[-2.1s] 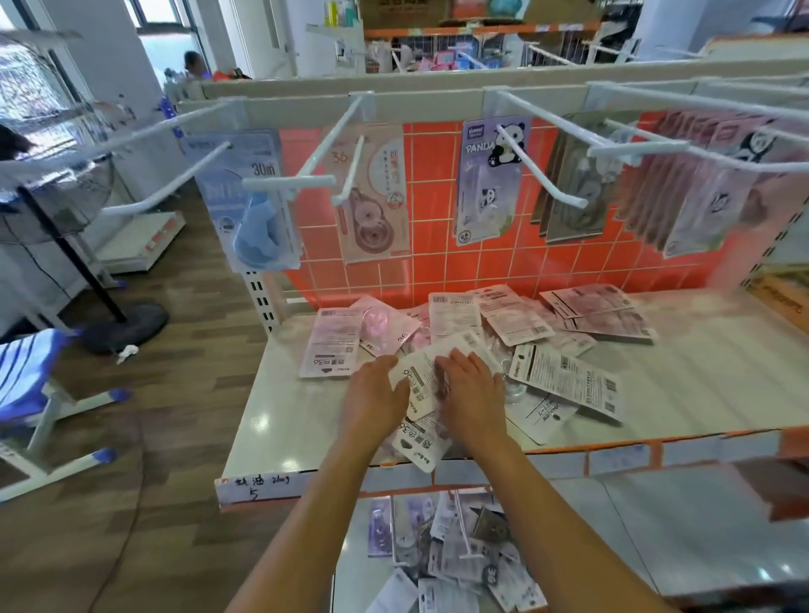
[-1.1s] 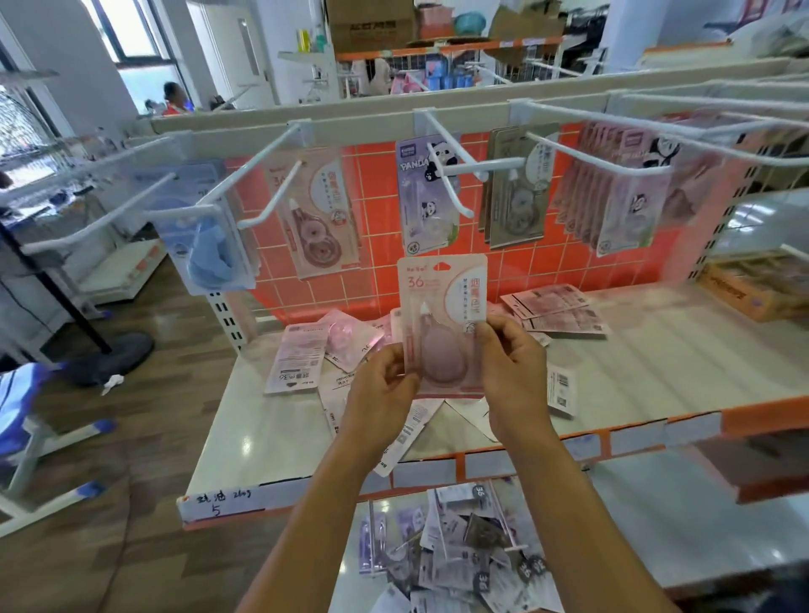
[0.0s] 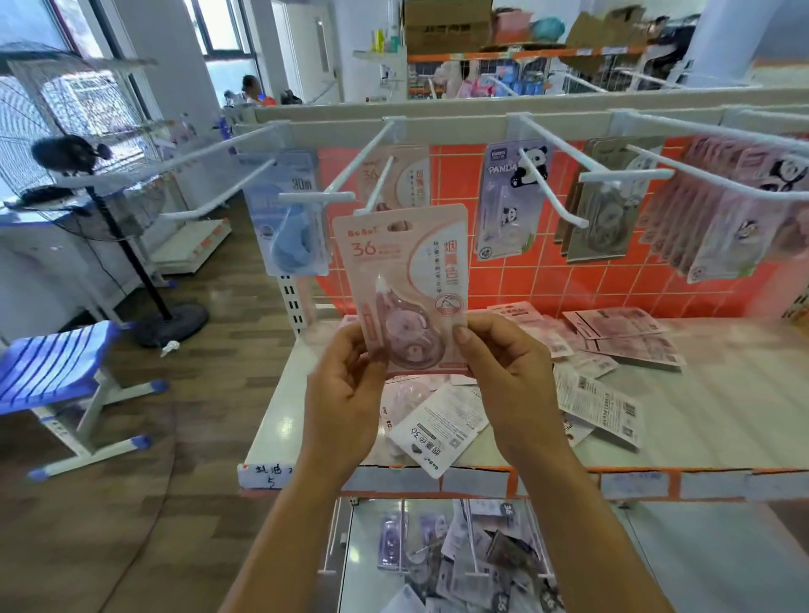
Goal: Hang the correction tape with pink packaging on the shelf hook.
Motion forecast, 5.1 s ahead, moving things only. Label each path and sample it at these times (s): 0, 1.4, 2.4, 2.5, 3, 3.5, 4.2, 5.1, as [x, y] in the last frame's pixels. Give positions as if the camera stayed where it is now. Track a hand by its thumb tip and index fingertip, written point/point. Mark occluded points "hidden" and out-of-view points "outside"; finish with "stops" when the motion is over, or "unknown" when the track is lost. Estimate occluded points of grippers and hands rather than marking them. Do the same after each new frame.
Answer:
pink correction tape pack: [407, 289] [381, 249] [392, 201] stops
pink correction tape pack: [441, 427] [441, 427] [441, 427] [441, 427] [444, 429] [478, 375] [506, 368] [390, 307]
left hand: [385, 350]/[392, 323] [359, 304]/[365, 290] [405, 345]/[406, 331] [411, 374]/[417, 353] [420, 407]/[423, 396] [420, 372]/[442, 369] [465, 419]/[478, 399] [370, 377]/[374, 359]
right hand: [456, 328]/[442, 322] [420, 279]/[410, 289] [457, 327]/[457, 321] [463, 355]/[464, 345] [463, 439]/[447, 411] [509, 377]/[495, 367] [542, 363]/[525, 352] [431, 362]/[421, 355]

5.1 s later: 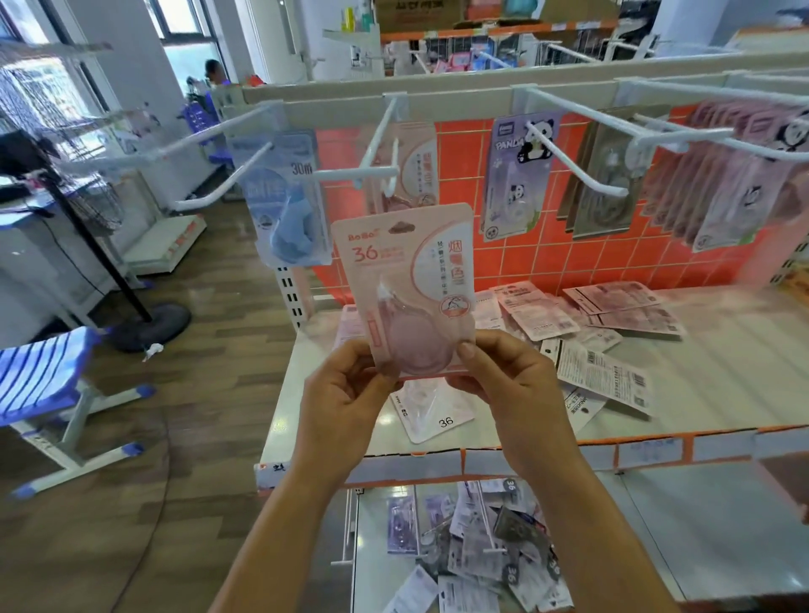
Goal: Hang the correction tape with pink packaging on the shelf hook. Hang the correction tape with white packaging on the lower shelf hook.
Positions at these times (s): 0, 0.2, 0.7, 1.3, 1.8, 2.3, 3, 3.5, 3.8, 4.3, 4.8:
pink correction tape pack: [411, 292] [409, 282] [401, 265] [400, 213] [402, 200] [401, 195] [401, 195] [401, 195] [401, 195] hidden hidden
white correction tape pack: [431, 404] [431, 404] [431, 404] [431, 404] [431, 404] [431, 404] [422, 403] [464, 415] [551, 460] [588, 547] [552, 578]
left hand: [394, 366]/[400, 347] [388, 357]/[395, 340] [378, 342]/[385, 317] [375, 268]/[377, 265] [385, 253]/[389, 265] [405, 371]/[389, 357] [401, 388]/[397, 380] [437, 418]/[414, 372] [497, 455]/[500, 455] [525, 550]/[540, 545] [518, 581]/[521, 586]
right hand: [459, 346]/[448, 340] [455, 342]/[442, 334] [444, 321]/[429, 317] [426, 253]/[420, 254] [426, 234]/[423, 246] [440, 361]/[440, 356] [458, 402]/[454, 390] [488, 434]/[492, 400] [560, 471]/[549, 445] [585, 550]/[582, 537] [563, 578]/[557, 575]

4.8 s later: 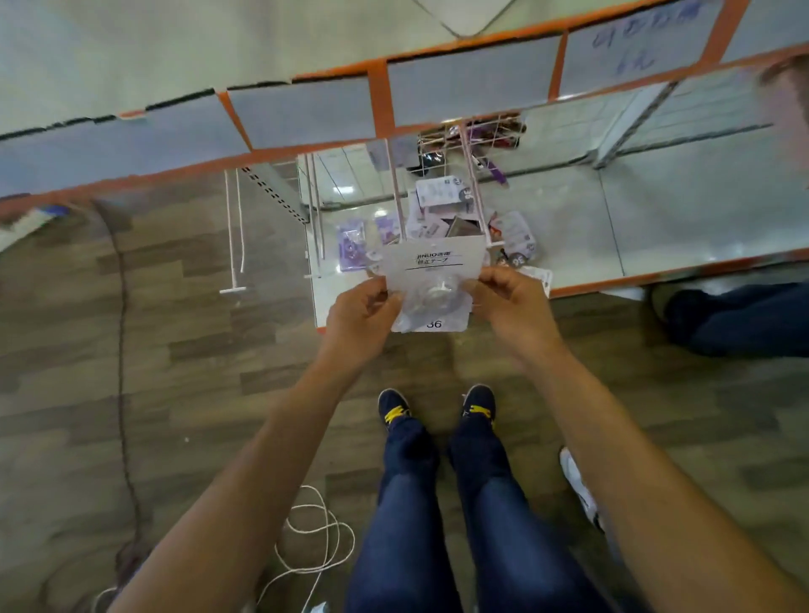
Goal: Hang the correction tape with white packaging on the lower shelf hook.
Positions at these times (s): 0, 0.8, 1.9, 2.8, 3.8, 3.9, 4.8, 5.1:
white correction tape pack: [432, 286] [420, 283] [410, 263] [406, 226] [392, 147] [392, 145] [385, 154] hidden
left hand: [404, 290]/[410, 295] [398, 277]/[401, 274] [387, 255]/[389, 251] [387, 214]/[388, 215] [379, 140]/[379, 145] [378, 146]/[365, 126] [380, 198]/[387, 189] [386, 219]/[388, 190]
right hand: [464, 281]/[456, 279] [437, 268]/[446, 276] [423, 248]/[428, 257] [418, 212]/[426, 214] [403, 131]/[404, 140] [403, 137]/[411, 138] [408, 218]/[397, 195] [398, 233]/[394, 195]

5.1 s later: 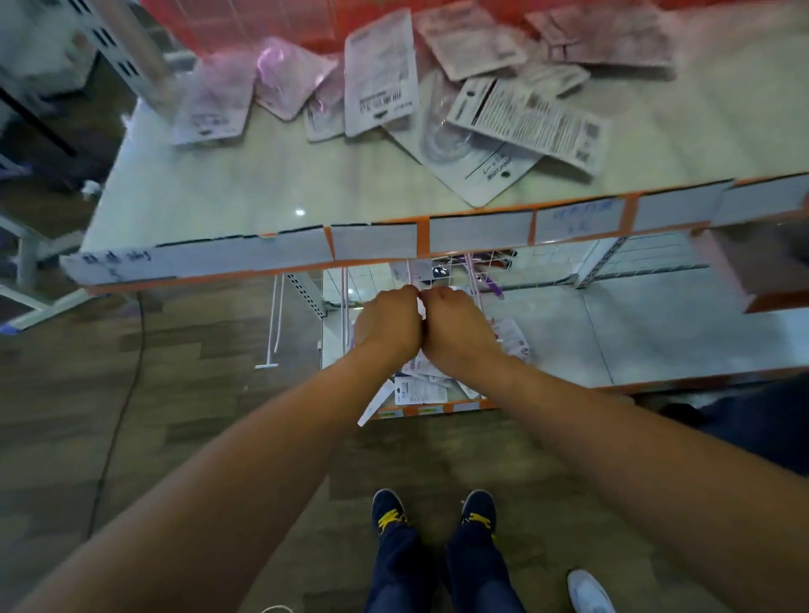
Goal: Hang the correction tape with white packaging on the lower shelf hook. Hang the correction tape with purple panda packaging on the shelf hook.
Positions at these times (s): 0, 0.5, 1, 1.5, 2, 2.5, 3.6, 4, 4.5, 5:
white correction tape pack: [458, 145] [458, 145] [458, 145] [458, 145] [458, 145] [457, 137] [391, 164] [371, 220] [427, 291] [434, 346]
left hand: [411, 313]/[413, 293] [412, 231]/[418, 233] [407, 195]/[421, 168] [404, 241]/[419, 220] [409, 216]/[419, 203] [408, 233]/[419, 210] [356, 184]/[362, 153] [268, 163]/[325, 189] [378, 338]/[401, 286] [410, 341]/[419, 327]
right hand: [420, 324]/[418, 296] [437, 233]/[428, 226] [515, 193]/[485, 157] [500, 182]/[485, 185] [492, 179]/[470, 178] [467, 202]/[503, 178] [458, 207]/[450, 202] [466, 232]/[454, 228] [496, 263]/[490, 188] [466, 280]/[462, 255]

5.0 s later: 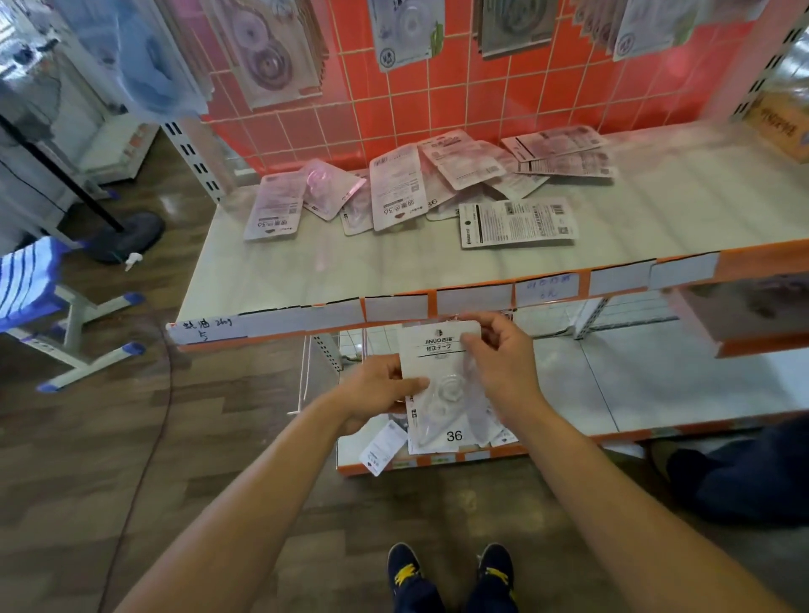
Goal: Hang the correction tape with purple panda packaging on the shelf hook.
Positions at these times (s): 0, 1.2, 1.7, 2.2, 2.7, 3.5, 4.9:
white correction tape pack: [444, 386] [445, 439] [440, 432] [432, 413] [432, 399] [423, 347] [418, 320]
left hand: [425, 381]/[431, 370] [426, 417]/[428, 417] [420, 413]/[419, 419] [411, 391]/[413, 398] [410, 383]/[413, 389] [403, 339]/[406, 335] [410, 340]/[417, 323]
right hand: [466, 333]/[461, 316] [459, 409]/[457, 413] [453, 406]/[449, 408] [449, 386]/[447, 386] [447, 380]/[444, 379] [436, 332]/[435, 333] [427, 344]/[425, 332]

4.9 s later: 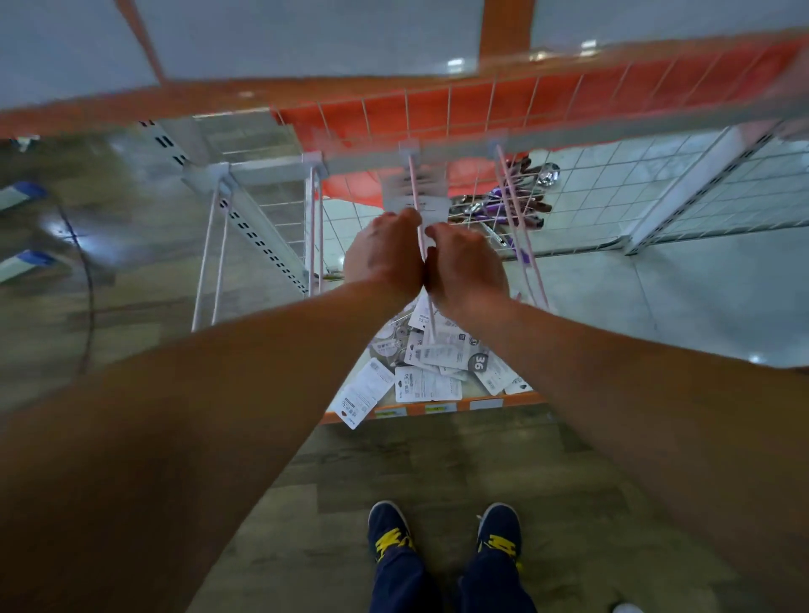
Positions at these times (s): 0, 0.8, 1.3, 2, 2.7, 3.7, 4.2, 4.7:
left hand: [398, 240]/[413, 208] [468, 81]/[506, 69] outside outside unknown
right hand: [430, 249]/[427, 227] [556, 60]/[481, 60] outside outside unknown

